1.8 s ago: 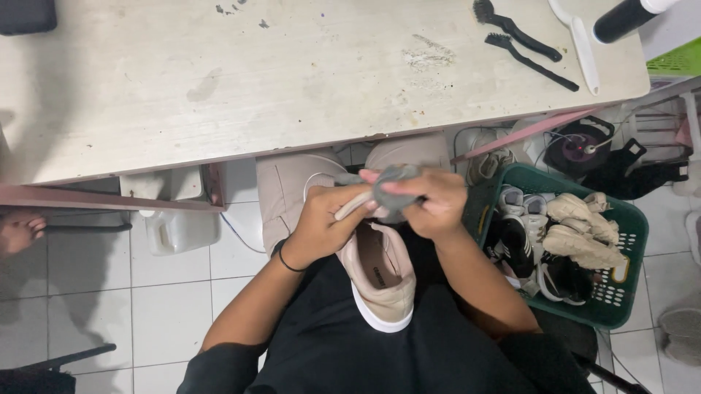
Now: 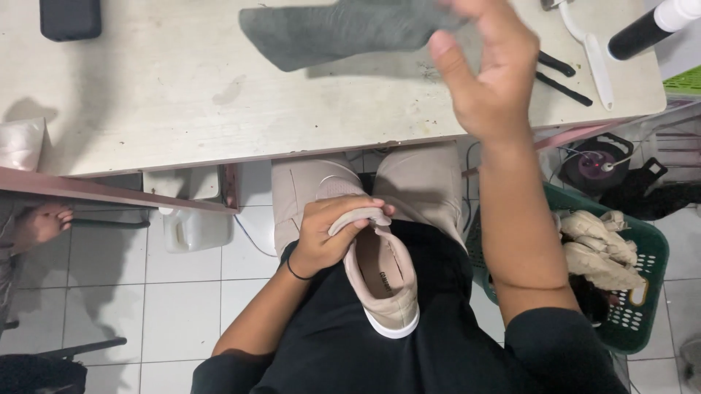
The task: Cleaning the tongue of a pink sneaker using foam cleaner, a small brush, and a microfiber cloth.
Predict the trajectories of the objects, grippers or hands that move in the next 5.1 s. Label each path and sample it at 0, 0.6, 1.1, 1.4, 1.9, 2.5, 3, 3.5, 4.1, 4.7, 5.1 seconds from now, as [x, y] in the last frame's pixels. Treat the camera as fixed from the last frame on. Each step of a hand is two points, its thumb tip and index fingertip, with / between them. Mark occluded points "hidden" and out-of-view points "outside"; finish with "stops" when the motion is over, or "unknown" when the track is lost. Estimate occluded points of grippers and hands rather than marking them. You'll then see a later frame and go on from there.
pink sneaker: [378, 263] [380, 250] [369, 246] [368, 248] [369, 247] [369, 247] [383, 253] [376, 241] [376, 247] [369, 239] [373, 241]
grey microfiber cloth: [345, 31] [343, 66] stops
black foam cleaner bottle with white pump: [651, 30] [666, 22] [488, 199] [423, 235] [420, 236] [424, 231] [678, 64] [632, 58] stops
small slim black brush: [551, 82] [551, 82] [551, 82] [551, 82] [551, 82] [551, 82] [551, 82] [551, 82] [496, 140] [445, 229] [447, 232]
left hand: [368, 219]/[381, 203] [353, 182]/[366, 176] [382, 210]/[395, 190] [386, 211]/[397, 187] [392, 211]/[401, 190] [388, 213]/[395, 192] [371, 195]/[377, 181] [365, 196]/[360, 207] [373, 199]/[377, 186] [392, 222]/[405, 208] [397, 219]/[414, 207]
right hand: [431, 48]/[422, 36] [675, 1]/outside [455, 208]/[502, 161] [402, 236]/[400, 213] [398, 238]/[399, 217] [401, 232]/[412, 198] [672, 47]/outside [557, 73]/[572, 56] [487, 138]/[490, 139] [437, 223]/[452, 222] [430, 224]/[447, 224]

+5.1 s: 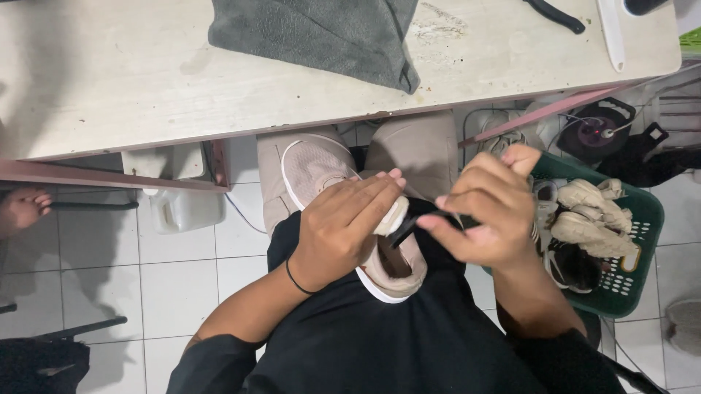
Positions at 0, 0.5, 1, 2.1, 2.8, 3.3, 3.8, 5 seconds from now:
pink sneaker: [361, 224] [367, 226] [370, 223] [371, 226] [372, 227] [378, 224] stops
small slim black brush: [440, 218] [450, 215] [473, 185] [473, 189] [471, 214] [466, 231] [486, 215] [472, 213]
right hand: [423, 203]/[442, 203] [432, 196]/[450, 196] [439, 191]/[457, 191] [435, 199]/[466, 203] [419, 206]/[457, 213] [427, 206]/[463, 211] [441, 198]/[474, 201] [420, 204]/[453, 206]

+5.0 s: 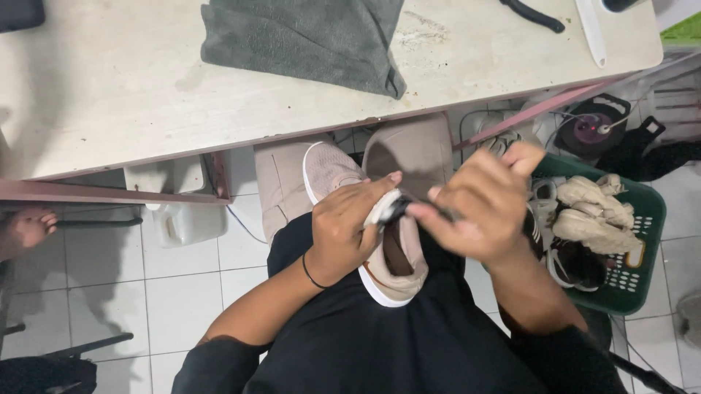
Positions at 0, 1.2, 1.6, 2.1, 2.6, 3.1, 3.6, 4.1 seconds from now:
small slim black brush: [437, 208] [453, 192] [442, 206] [454, 181] [441, 205] [429, 213] [451, 193] [456, 176]
left hand: [383, 209]/[397, 183] [384, 202]/[402, 182] [379, 203]/[402, 183] [373, 205]/[400, 182] [392, 205]/[402, 183] [372, 203]/[401, 179] [384, 196]/[402, 182] [368, 197]/[398, 175]
right hand: [405, 205]/[438, 205] [416, 194]/[450, 194] [418, 197]/[448, 195] [424, 190]/[450, 189] [410, 200]/[443, 202] [410, 201]/[441, 199] [423, 186]/[456, 192] [419, 191]/[448, 188]

